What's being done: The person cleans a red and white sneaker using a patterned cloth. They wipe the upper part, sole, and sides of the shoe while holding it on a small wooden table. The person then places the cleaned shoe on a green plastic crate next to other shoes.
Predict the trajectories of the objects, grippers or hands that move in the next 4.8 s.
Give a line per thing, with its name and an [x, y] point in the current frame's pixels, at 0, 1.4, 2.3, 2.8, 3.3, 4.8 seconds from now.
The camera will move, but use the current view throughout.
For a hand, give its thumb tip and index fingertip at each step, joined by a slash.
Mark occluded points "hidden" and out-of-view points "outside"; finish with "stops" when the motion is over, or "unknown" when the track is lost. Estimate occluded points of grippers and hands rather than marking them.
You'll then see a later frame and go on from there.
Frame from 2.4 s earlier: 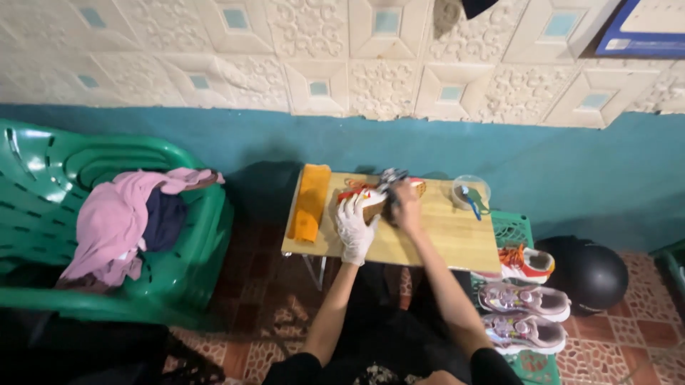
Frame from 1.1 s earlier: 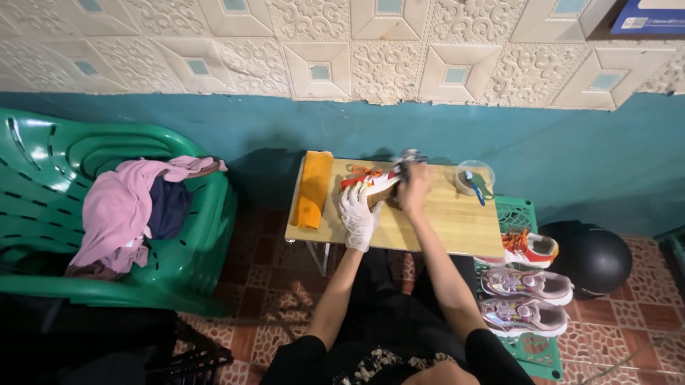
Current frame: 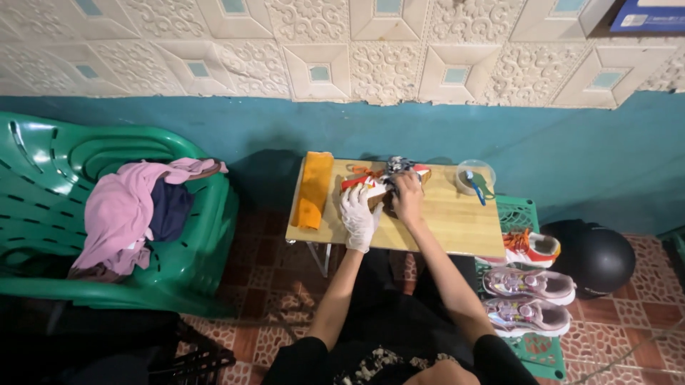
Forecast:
black and white patterned cloth: [397, 172] [413, 168] stops
right hand: [395, 189]/[391, 179] [410, 182]/[409, 169] [421, 177]/[420, 163] [418, 177]/[417, 163] [417, 177]/[416, 165] [417, 182]/[418, 171]

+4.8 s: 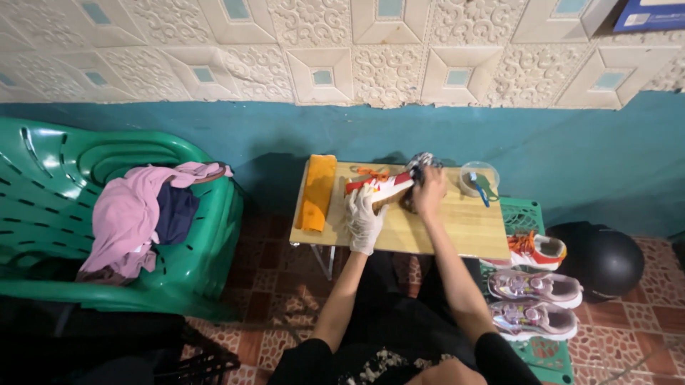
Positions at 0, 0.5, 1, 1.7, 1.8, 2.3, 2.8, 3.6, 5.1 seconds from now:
black and white patterned cloth: [420, 171] [416, 170] [414, 170] [410, 175] [416, 173] [419, 173] [421, 173] [405, 176] [408, 176]
right hand: [420, 183]/[420, 172] [414, 183]/[415, 170] [416, 183]/[415, 171] [414, 188]/[409, 174] [421, 179]/[420, 164] [424, 178]/[423, 165] [427, 178]/[428, 164] [399, 196]/[396, 181] [403, 195]/[401, 182]

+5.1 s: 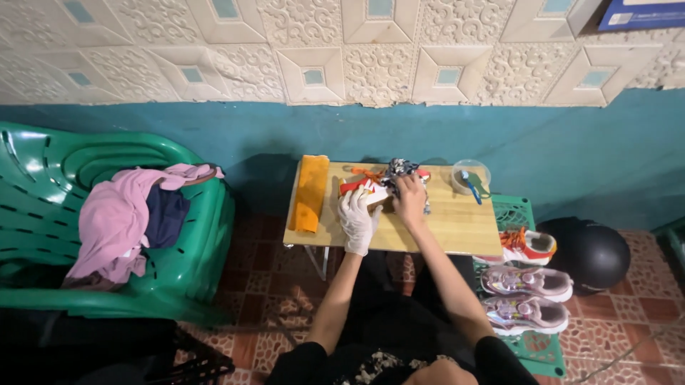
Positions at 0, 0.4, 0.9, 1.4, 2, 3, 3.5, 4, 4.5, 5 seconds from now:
right hand: [397, 195]/[394, 182] [397, 192]/[395, 176] [395, 192]/[393, 180] [394, 192]/[392, 179] [404, 186]/[398, 172] [408, 182]/[405, 169] [412, 182]/[409, 170] [409, 183]/[404, 172] [408, 182]/[405, 170] [415, 180]/[413, 165]

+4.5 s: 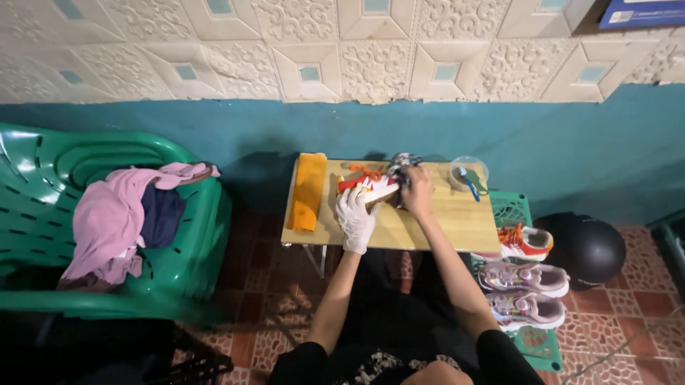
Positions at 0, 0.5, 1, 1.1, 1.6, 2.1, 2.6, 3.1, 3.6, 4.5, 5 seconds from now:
black and white patterned cloth: [401, 170] [409, 173] [409, 172] [410, 171] [409, 170] [408, 169] [408, 167] [405, 169] [402, 172] [403, 177] [400, 185]
right hand: [405, 182]/[402, 170] [412, 181]/[410, 165] [410, 178]/[410, 165] [410, 177]/[411, 162] [411, 175]/[411, 165] [408, 175]/[409, 163] [407, 179]/[406, 166] [402, 181]/[402, 167] [399, 188]/[396, 177] [394, 190]/[394, 175] [382, 195]/[376, 184]

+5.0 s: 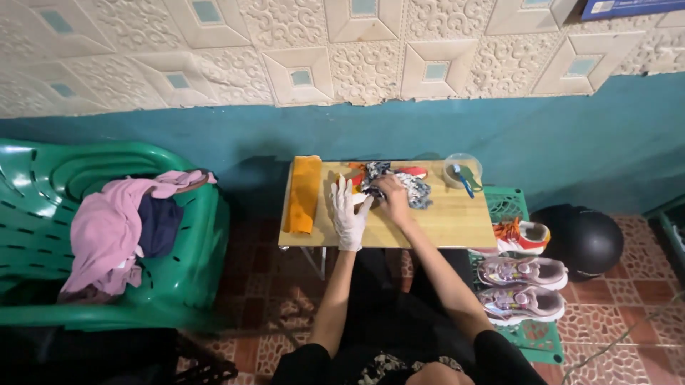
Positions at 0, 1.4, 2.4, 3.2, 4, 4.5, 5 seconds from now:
black and white patterned cloth: [393, 184] [390, 181] [400, 172] [394, 170] [391, 171] [412, 171] [412, 172]
left hand: [374, 196]/[351, 180] [372, 197]/[351, 180] [365, 208]/[357, 187] [357, 191]/[353, 180] [349, 191]/[348, 185] stops
right hand: [376, 195]/[370, 184] [379, 195]/[372, 180] [406, 169]/[401, 157] [395, 170]/[389, 161] [389, 178]/[381, 166] [415, 178]/[414, 160] [416, 179]/[417, 160]

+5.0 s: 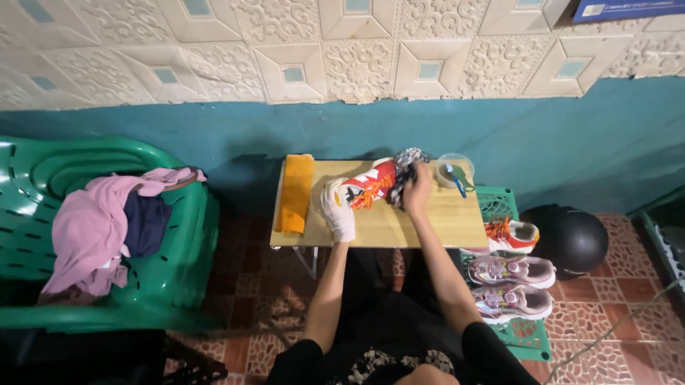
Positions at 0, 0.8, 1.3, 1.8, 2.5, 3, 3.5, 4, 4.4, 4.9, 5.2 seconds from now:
black and white patterned cloth: [407, 171] [398, 177] [389, 177] [390, 171] [395, 173] [394, 181] [399, 192] [398, 195] [397, 183] [396, 185] [402, 200]
left hand: [340, 186]/[340, 181] [341, 179]/[342, 174] [339, 178]/[341, 174] [338, 177]/[339, 173] [338, 175]/[335, 171] [337, 179]/[337, 175] [337, 183]/[336, 176] [376, 188]/[355, 173] stops
right hand: [411, 178]/[413, 160] [396, 191]/[403, 166] [383, 192]/[385, 168] [387, 182]/[387, 161] [403, 171]/[407, 161] [389, 168]/[384, 154] [404, 173]/[399, 163] [394, 184]/[396, 180] [390, 173]/[396, 165] [386, 172]/[395, 163] [400, 165]/[408, 172]

